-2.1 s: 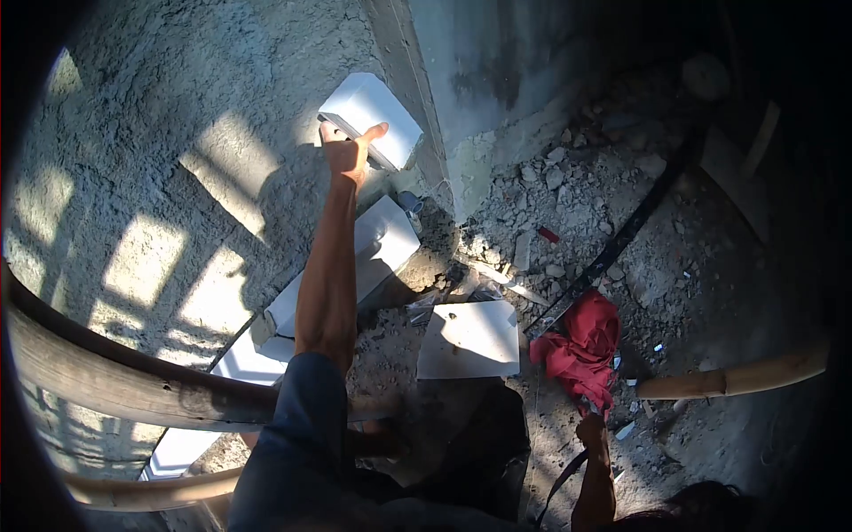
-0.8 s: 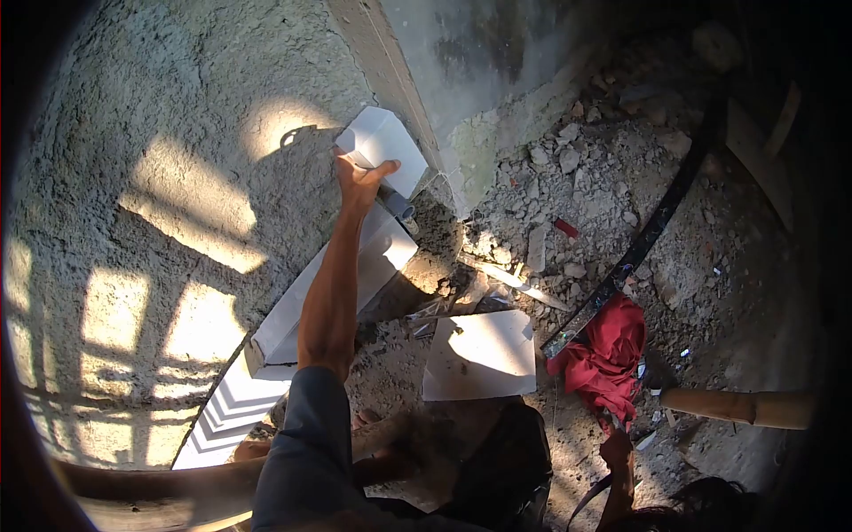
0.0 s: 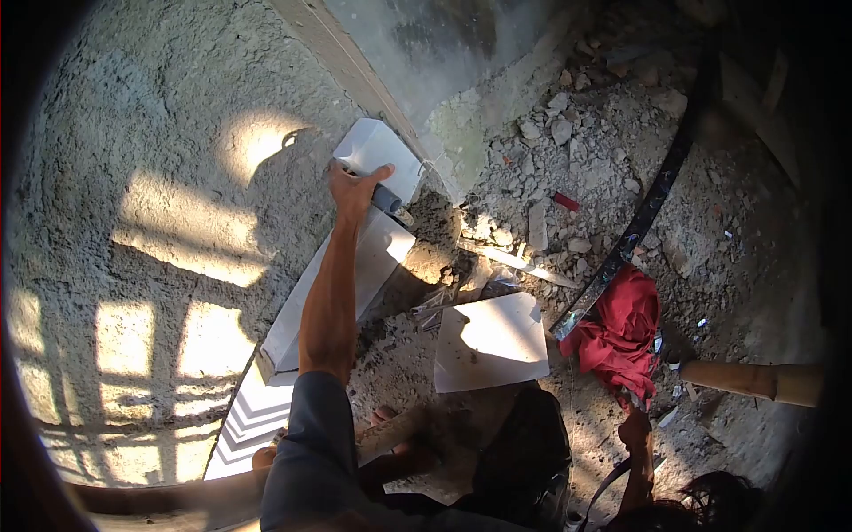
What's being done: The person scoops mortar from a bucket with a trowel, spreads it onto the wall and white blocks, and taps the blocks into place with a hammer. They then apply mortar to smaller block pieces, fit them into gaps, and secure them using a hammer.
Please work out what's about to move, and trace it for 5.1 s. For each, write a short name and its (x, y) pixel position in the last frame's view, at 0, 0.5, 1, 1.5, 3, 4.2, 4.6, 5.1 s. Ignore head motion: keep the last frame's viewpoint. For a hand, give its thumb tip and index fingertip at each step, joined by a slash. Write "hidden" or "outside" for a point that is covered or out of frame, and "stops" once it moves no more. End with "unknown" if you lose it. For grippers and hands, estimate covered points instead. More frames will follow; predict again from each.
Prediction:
small white block piece: (381, 158) (389, 164) (398, 172) (398, 173) (392, 175) (401, 182) stops
yellow-handled claw hammer: (635, 410) (635, 411) (633, 409) (632, 410) (349, 123) (399, 174) (378, 152) (359, 135)
left hand: (388, 163)/(360, 146) (390, 171)/(361, 156) (394, 176)/(366, 158) (394, 176)/(371, 160) (383, 181)/(365, 164) (368, 172)/(375, 157) stops
right hand: (628, 421)/(629, 403) (629, 422)/(633, 405) (628, 420)/(631, 411) (623, 422)/(626, 418) (384, 171)/(381, 143) (414, 179)/(414, 161) (398, 168)/(400, 152) (381, 163)/(386, 143)

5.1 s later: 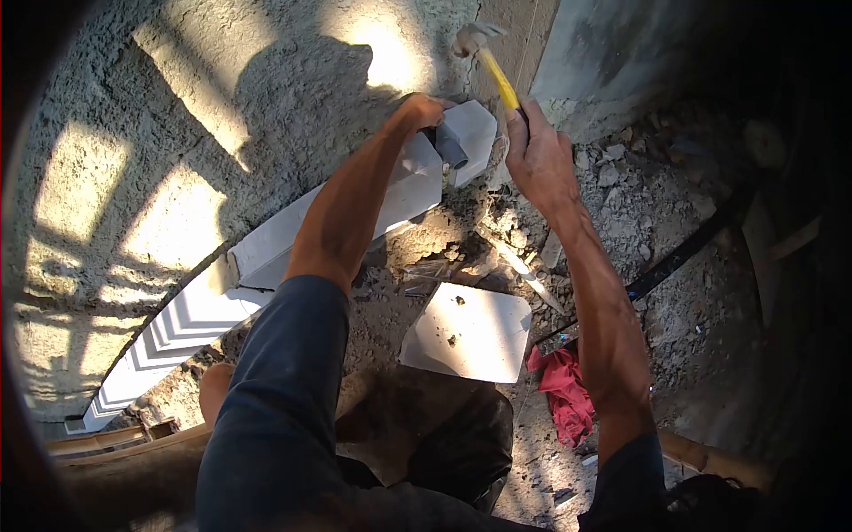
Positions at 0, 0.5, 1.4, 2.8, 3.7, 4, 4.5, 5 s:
yellow-handled claw hammer: (501, 81) (520, 63) (514, 87) (520, 90) (489, 119) (490, 130) (506, 91) (593, 270)
left hand: (439, 116)/(457, 105) (440, 118)/(454, 112) (439, 117)/(453, 107) (438, 119)/(437, 119) (441, 116)/(437, 116) (438, 118)/(429, 118) (440, 119)/(432, 122) (446, 116)/(433, 108)
right hand: (510, 120)/(517, 104) (521, 105)/(526, 93) (518, 127)/(524, 122) (506, 135)/(516, 133) (504, 141)/(516, 138) (502, 143)/(512, 138) (509, 130)/(519, 131) (576, 293)/(562, 299)

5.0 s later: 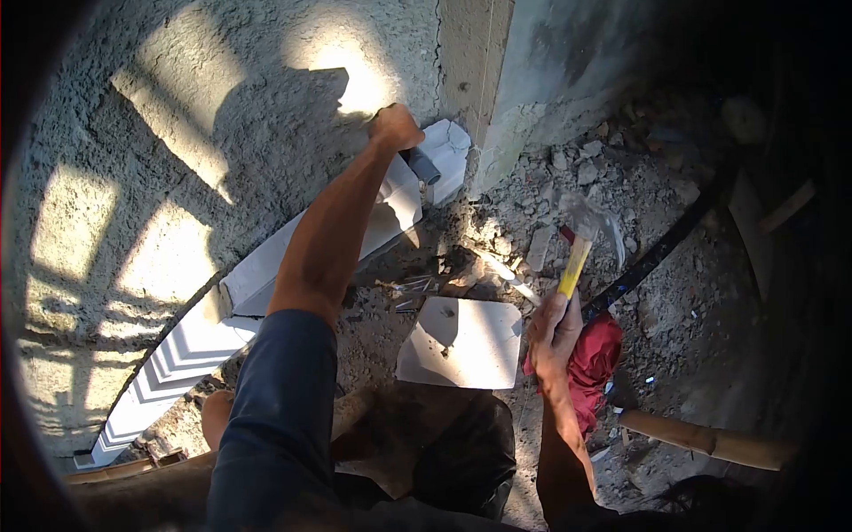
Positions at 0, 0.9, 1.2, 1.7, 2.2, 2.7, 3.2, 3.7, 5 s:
small white block piece: (446, 157) (471, 172) (471, 172) (471, 172) (445, 158) (427, 124) (415, 121) (416, 131) (411, 121)
yellow-handled claw hammer: (572, 270) (572, 438) (571, 438) (572, 439) (574, 355) (504, 184) (478, 149) (457, 139) (502, 255)
white block chip: (458, 137) hidden hidden (550, 209) (564, 289) stops
left hand: (418, 133)/(405, 126) (459, 138)/(444, 116) (450, 123)/(431, 107) (509, 158)/(500, 147) (421, 133)/(414, 129) (420, 138)/(419, 135) (412, 135)/(412, 147) (416, 144)/(417, 154) (413, 140)/(407, 153)
right hand: (557, 294)/(545, 302) (565, 448)/(551, 457) (562, 450)/(549, 457) (565, 453)/(550, 456) (570, 387)/(567, 384) (511, 210)/(509, 211) (478, 171)/(481, 173) (480, 157)/(486, 161) (515, 266)/(499, 279)

